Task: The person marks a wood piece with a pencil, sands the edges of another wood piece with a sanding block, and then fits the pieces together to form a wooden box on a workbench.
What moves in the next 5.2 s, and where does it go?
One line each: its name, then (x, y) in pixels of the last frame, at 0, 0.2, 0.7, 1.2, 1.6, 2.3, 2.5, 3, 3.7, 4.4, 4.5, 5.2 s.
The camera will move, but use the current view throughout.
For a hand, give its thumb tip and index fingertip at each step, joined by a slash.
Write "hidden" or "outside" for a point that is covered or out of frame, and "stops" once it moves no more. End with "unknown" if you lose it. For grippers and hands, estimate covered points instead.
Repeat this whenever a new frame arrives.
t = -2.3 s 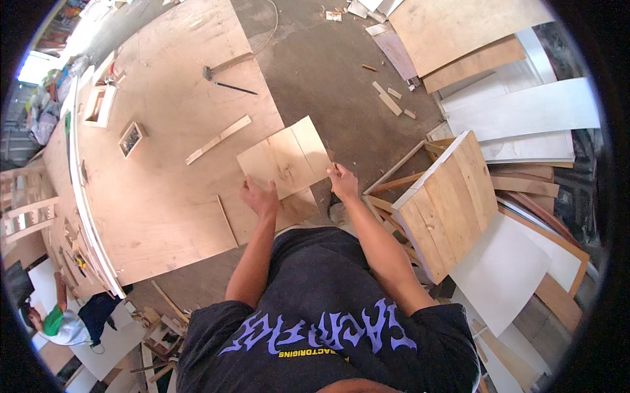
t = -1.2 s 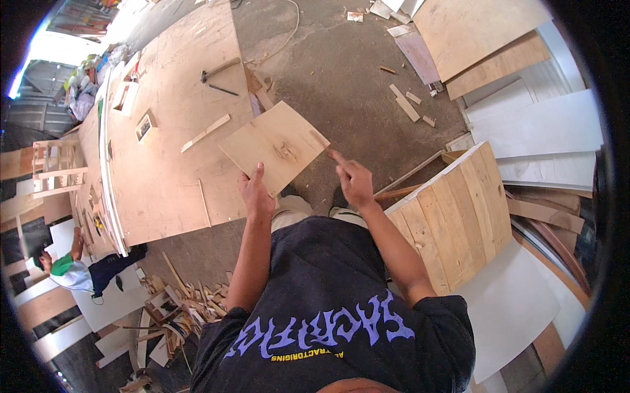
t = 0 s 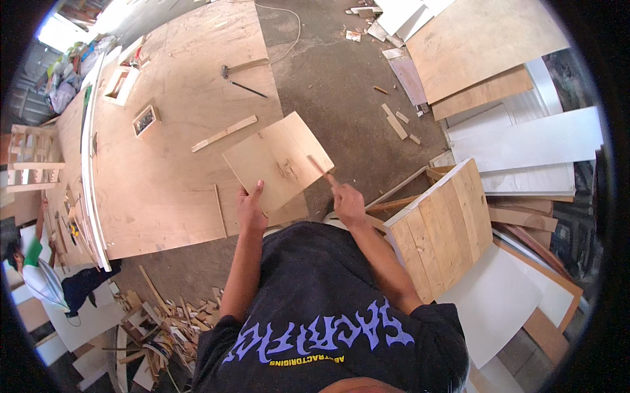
plywood panel with one white face: (279, 161) (274, 164) (266, 164) (262, 158) (260, 160) (261, 153) (257, 154) (268, 156) (260, 158) (271, 168) (275, 171) (289, 176)
red hacksaw blade: (323, 172) (346, 177) (335, 158) (332, 174) (326, 160) (308, 176) (313, 184) (308, 178) (294, 175) (340, 166) (330, 167) (340, 185)
left hand: (261, 181)/(255, 174) (246, 187)/(242, 177) (228, 185)/(230, 176) (216, 182)/(224, 177) (220, 183)/(227, 175) (224, 174)/(231, 166) (222, 175)/(227, 166) (230, 177)/(236, 170) (222, 181)/(228, 173) (236, 182)/(241, 177) (243, 181)/(248, 178) (286, 184)/(277, 162)
right hand: (333, 190)/(330, 177) (348, 190)/(350, 180) (325, 167)/(327, 164) (326, 162)/(316, 166) (334, 179)/(334, 163) (321, 199)/(319, 185) (325, 208)/(325, 197) (320, 201)/(313, 184) (315, 198)/(304, 181) (333, 177)/(342, 167) (325, 177)/(333, 168) (333, 189)/(341, 180)

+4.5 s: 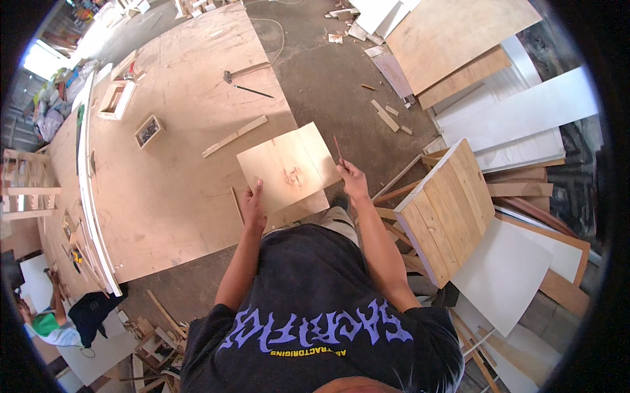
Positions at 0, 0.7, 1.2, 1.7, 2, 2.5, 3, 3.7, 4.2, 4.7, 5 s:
plywood panel with one white face: (289, 168) (302, 171) (300, 174) (300, 172) (301, 174) (301, 175) (302, 175) (303, 176) (300, 171) (297, 166) (296, 166)
red hacksaw blade: (341, 158) (349, 176) (348, 173) (334, 188) (335, 192) (333, 194) (333, 194) (333, 196) (329, 190) (328, 188) (326, 185)
left hand: (260, 180)/(263, 178) (300, 180)/(289, 159) (300, 180)/(288, 158) (302, 178)/(290, 156) (306, 176)/(292, 157) (316, 177)/(291, 157) unknown
right hand: (338, 167)/(342, 160) (343, 181)/(348, 172) (346, 181)/(349, 173) (342, 200)/(345, 204) (341, 202)/(346, 206) (340, 203)/(343, 206) (341, 204)/(343, 206) (339, 203)/(340, 204) (335, 195)/(337, 198) (334, 197)/(337, 202) (332, 192)/(334, 196)

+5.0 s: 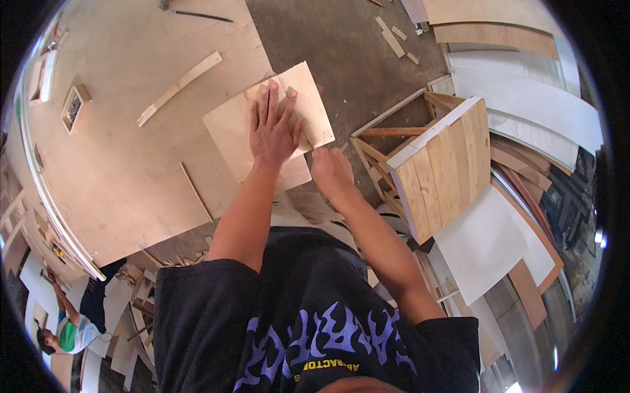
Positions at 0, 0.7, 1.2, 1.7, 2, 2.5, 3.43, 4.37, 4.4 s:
red hacksaw blade: (310, 144) (314, 151) (312, 148) (308, 144) (310, 145) (310, 146) (309, 146) (316, 157) (313, 150)

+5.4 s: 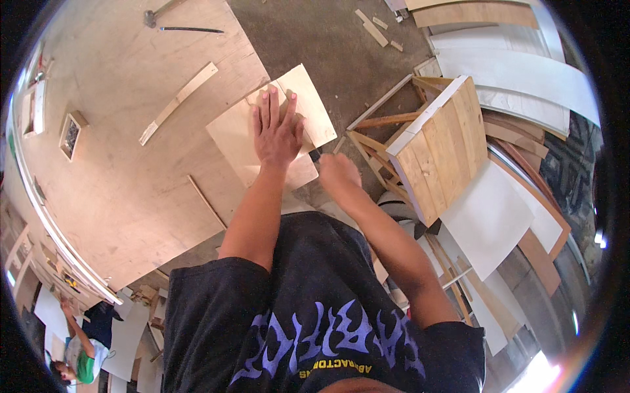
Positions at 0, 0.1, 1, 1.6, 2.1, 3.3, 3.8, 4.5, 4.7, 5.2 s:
plywood panel with one white face: (273, 124) (271, 125) (271, 123) (257, 132) (255, 127) (339, 92) outside (200, 43) (216, 44) outside
red hacksaw blade: (317, 150) (319, 156) (315, 151) (328, 167) (310, 131) (398, 48) outside outside (162, 2) outside
left hand: (301, 121)/(294, 96) (301, 121)/(294, 96) (301, 119)/(295, 95) (301, 117)/(293, 94) (252, 150)/(220, 141) (305, 130)/(291, 123) (221, 29)/(217, 21) (215, 78)/(207, 82) (247, 70)/(236, 78) (210, 33)/(202, 43)
right hand: (322, 162)/(326, 165) (326, 166)/(329, 169) (322, 163)/(327, 164) (324, 168)/(327, 169) (302, 140)/(306, 135) (379, 52)/(371, 34) outside outside outside/(159, 4) outside

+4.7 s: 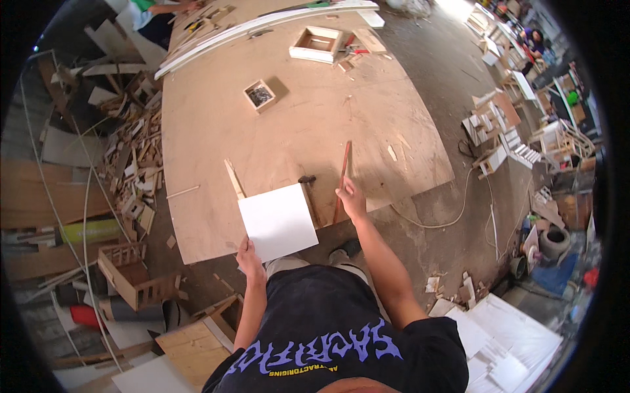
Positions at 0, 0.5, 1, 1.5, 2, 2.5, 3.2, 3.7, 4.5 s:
plywood panel with one white face: (279, 222) (316, 218) (384, 167) (443, 153) (468, 117) (459, 89) (401, 84) (400, 80) (440, 99)
red hacksaw blade: (342, 181) (352, 162) stops
wooden sanding block: (369, 40) (369, 40) (369, 40) (369, 40) (369, 40) (369, 40) (369, 40) (364, 46) (445, 65)
left hand: (250, 241)/(250, 232) (283, 221)/(283, 213) (353, 192)/(353, 191) (420, 165)/(419, 167) (445, 114)/(441, 122) (447, 98)/(443, 103) (411, 95)/(404, 100) (417, 91)/(410, 93) (454, 103)/(445, 112)
right hand: (337, 190)/(342, 178) (351, 199)/(349, 194) (424, 179)/(418, 176) (471, 151)/(460, 148) (493, 117)/(486, 113) (475, 76)/(468, 75) (401, 52)/(391, 48) (376, 60)/(354, 60) (443, 64)/(442, 75)

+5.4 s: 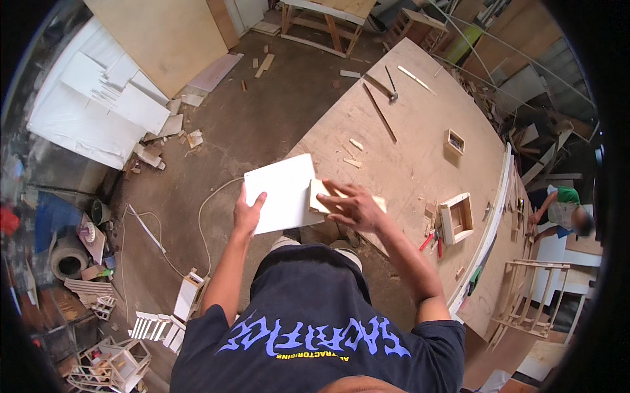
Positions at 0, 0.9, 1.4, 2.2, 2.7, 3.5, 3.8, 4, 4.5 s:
plywood panel with one white face: (282, 194) (286, 196) (308, 191) (363, 212) (396, 228) (357, 242) (336, 227) (317, 216) (281, 174)
wooden sanding block: (345, 200) (364, 153) (363, 216) (390, 242) (400, 261) (383, 223) (346, 205) (336, 192) (313, 164)
left hand: (265, 193)/(255, 181) (268, 192)/(249, 173) (289, 191)/(273, 171) (350, 247)/(374, 220) (383, 244)/(385, 230) (354, 242)/(344, 237) (330, 224)/(323, 221) (311, 215)/(306, 212) (270, 181)/(277, 170)
right hand: (329, 215)/(318, 198) (359, 159)/(361, 142) (382, 204)/(357, 193) (391, 238)/(379, 225) (411, 249)/(390, 244) (370, 237)/(379, 213) (338, 223)/(347, 198) (329, 204)/(336, 182) (309, 178)/(314, 161)

